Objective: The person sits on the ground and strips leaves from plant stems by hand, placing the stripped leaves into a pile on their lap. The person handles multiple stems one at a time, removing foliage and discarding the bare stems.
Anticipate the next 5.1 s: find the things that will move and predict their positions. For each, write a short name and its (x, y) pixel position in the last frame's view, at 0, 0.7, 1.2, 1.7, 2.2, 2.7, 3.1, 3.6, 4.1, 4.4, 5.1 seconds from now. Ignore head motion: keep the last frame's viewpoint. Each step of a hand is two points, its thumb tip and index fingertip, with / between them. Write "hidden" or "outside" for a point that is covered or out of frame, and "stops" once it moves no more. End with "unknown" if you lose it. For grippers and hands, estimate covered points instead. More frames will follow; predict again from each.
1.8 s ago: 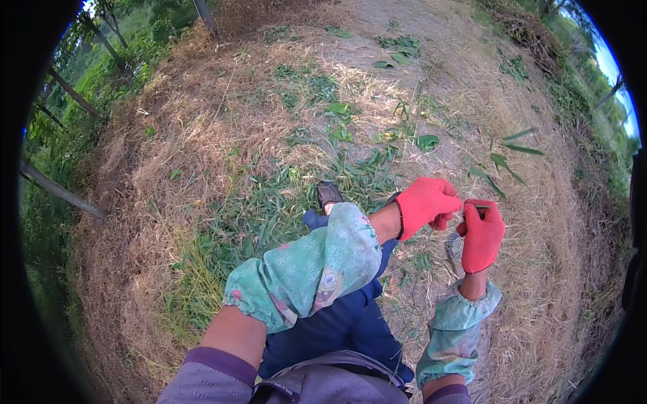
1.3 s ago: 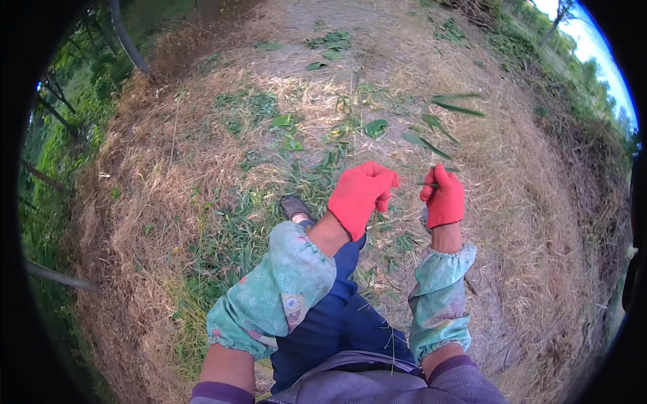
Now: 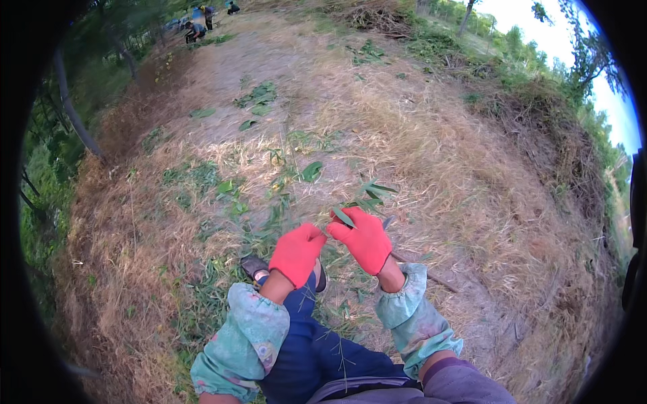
thin bamboo stem with few leaves: (318, 247) (316, 226) (318, 230) (316, 230) (319, 226) (309, 230) (321, 233) (334, 230) (327, 218) (325, 218) (332, 235)
left hand: (323, 237)/(319, 240) (321, 222)/(322, 231) (316, 226)/(320, 235) (309, 220)/(311, 225) (315, 228)/(323, 235) (304, 230)/(310, 230) (319, 236)/(316, 234) (329, 233)/(326, 226) (327, 215)/(329, 219) (327, 218)/(321, 217) (332, 235)/(329, 235)
right hand: (335, 221)/(340, 217) (328, 216)/(327, 215) (328, 220)/(324, 220) (323, 229)/(326, 225) (344, 216)/(347, 214) (338, 213)/(343, 197) (337, 219)/(337, 219) (343, 222)/(351, 220) (420, 191)/(415, 187) (368, 211)/(370, 202) (375, 206)/(382, 208)

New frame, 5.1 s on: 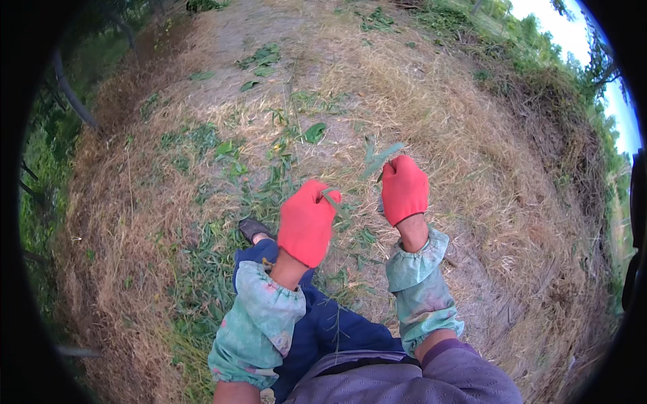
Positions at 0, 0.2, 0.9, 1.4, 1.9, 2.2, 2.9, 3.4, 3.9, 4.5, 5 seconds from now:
thin bamboo stem with few leaves: (334, 197) (332, 199) (342, 202) (348, 203) (366, 203) (375, 197) (359, 190) (358, 204) (361, 190) (335, 172) (351, 178)
left hand: (334, 197)/(331, 197) (333, 194)/(325, 193) (345, 205)/(340, 205) (342, 197)/(347, 195) (358, 197)/(355, 197) (368, 193)/(365, 198) (355, 184)/(354, 186) (352, 204)/(347, 206) (355, 190)/(349, 191) (342, 163)/(348, 170) (348, 173)/(348, 178)
right hand: (380, 169)/(388, 172) (375, 186)/(380, 190) (358, 184)/(372, 184) (357, 212)/(351, 197) (386, 199)/(391, 189) (398, 194)/(396, 184) (368, 192)/(375, 200) (366, 197)/(375, 195) (368, 189)/(371, 194) (384, 193)/(388, 197) (363, 165)/(363, 159)

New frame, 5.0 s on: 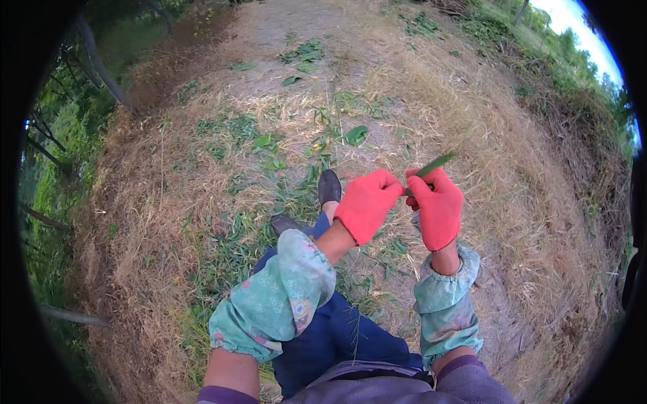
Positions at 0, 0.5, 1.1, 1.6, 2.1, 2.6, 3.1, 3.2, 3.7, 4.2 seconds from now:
thin bamboo stem with few leaves: (399, 192) (396, 200) (391, 222) (369, 288) (430, 275) (546, 129) (458, 162) (435, 172) (397, 178) hidden
left hand: (398, 187)/(396, 191) (402, 202)/(398, 204) (401, 196)/(404, 203) (299, 153)/(315, 154) (258, 165)/(265, 164) (352, 178)/(339, 152) (325, 186)/(320, 163) (328, 205)/(327, 188) (295, 202)/(292, 195) (134, 373)/(128, 372)
right hand: (414, 181)/(414, 174) (406, 188)/(412, 196) (404, 227)/(407, 221) (377, 281)/(376, 283) (434, 261)/(429, 264) (593, 116)/(587, 104) (518, 121)/(518, 116) (504, 126)/(505, 122) (461, 136)/(450, 137) (420, 235)/(418, 234)

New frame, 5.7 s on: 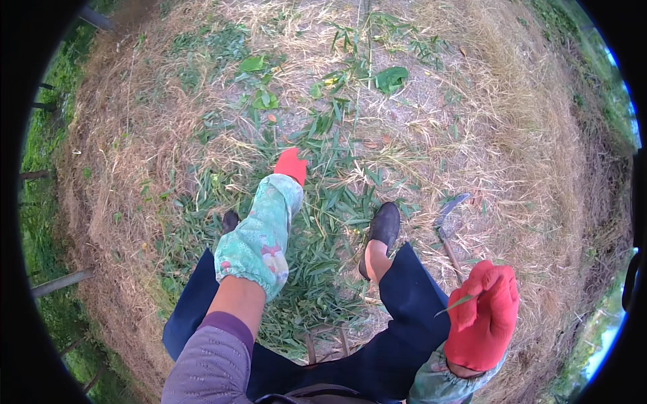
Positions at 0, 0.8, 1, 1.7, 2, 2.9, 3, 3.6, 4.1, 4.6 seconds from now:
leafy bamboo branch: (313, 151) (273, 114) (222, 336) (210, 368) (386, 201) (111, 110) (94, 118) (123, 85) (162, 189) (179, 195)
left hand: (304, 160)/(295, 148) (137, 158)/(124, 142) unknown
right hand: (510, 277)/(489, 281) (446, 267)/(435, 257) (343, 266)/(361, 230) outside/(247, 398) (353, 248)/(325, 238) (543, 143)/(529, 123) (446, 189)/(433, 163) (241, 237)/(245, 222) (250, 247)/(252, 243) (250, 257)/(261, 251)

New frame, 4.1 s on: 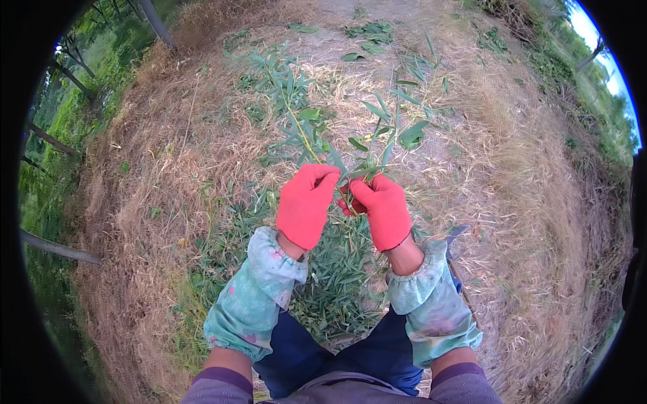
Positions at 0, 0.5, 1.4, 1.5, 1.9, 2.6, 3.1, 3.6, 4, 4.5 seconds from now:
leafy bamboo branch: (311, 146) (312, 157) (321, 146) (317, 146) (319, 152) (343, 149) (328, 132) (313, 125) (335, 128) (337, 114)
left hand: (332, 175)/(333, 172) (338, 178)/(336, 190) (292, 162)/(298, 170) (276, 157)/(283, 164) (329, 183)/(324, 190) (288, 173)/(278, 170) (325, 163)/(341, 161) (345, 180)/(342, 184) (331, 188)/(330, 182) (335, 174)/(338, 172)
right hand: (354, 183)/(351, 187) (347, 196)/(350, 198) (330, 199)/(330, 191) (331, 201)/(331, 193) (330, 207)/(334, 200) (384, 179)/(383, 168) (398, 186)/(389, 167) (356, 184)/(353, 178) (363, 178)/(354, 181) (367, 183)/(358, 189)

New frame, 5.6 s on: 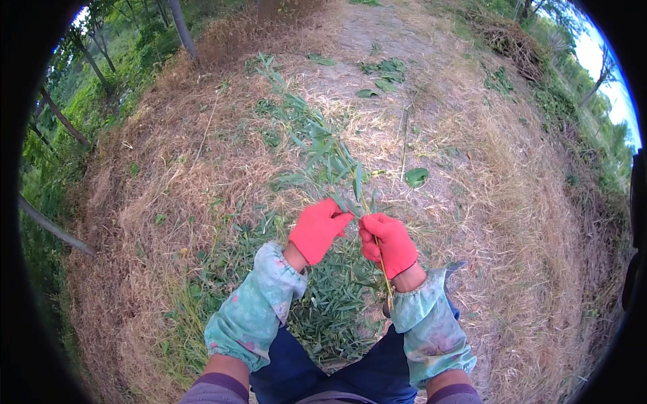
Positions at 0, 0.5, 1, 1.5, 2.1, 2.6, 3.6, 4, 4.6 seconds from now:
leafy bamboo branch: (344, 167) (382, 165) (366, 175) (365, 171) (365, 159) (380, 171) (384, 166) (375, 144) (356, 142)
left hand: (349, 214)/(349, 216) (299, 190)/(300, 183) (351, 208)/(347, 192) (346, 211)/(342, 203) (299, 188)/(292, 185) (349, 206)/(349, 207) (330, 206)/(330, 202) (345, 202)/(348, 208) (327, 193)/(331, 200)
right hand: (368, 217)/(366, 225) (397, 202)/(392, 213) (393, 207)/(386, 219) (379, 212)/(375, 225) (353, 216)/(355, 231) (377, 210)/(370, 222) (378, 211)/(375, 222) (361, 220)/(361, 228) (350, 217)/(353, 229)

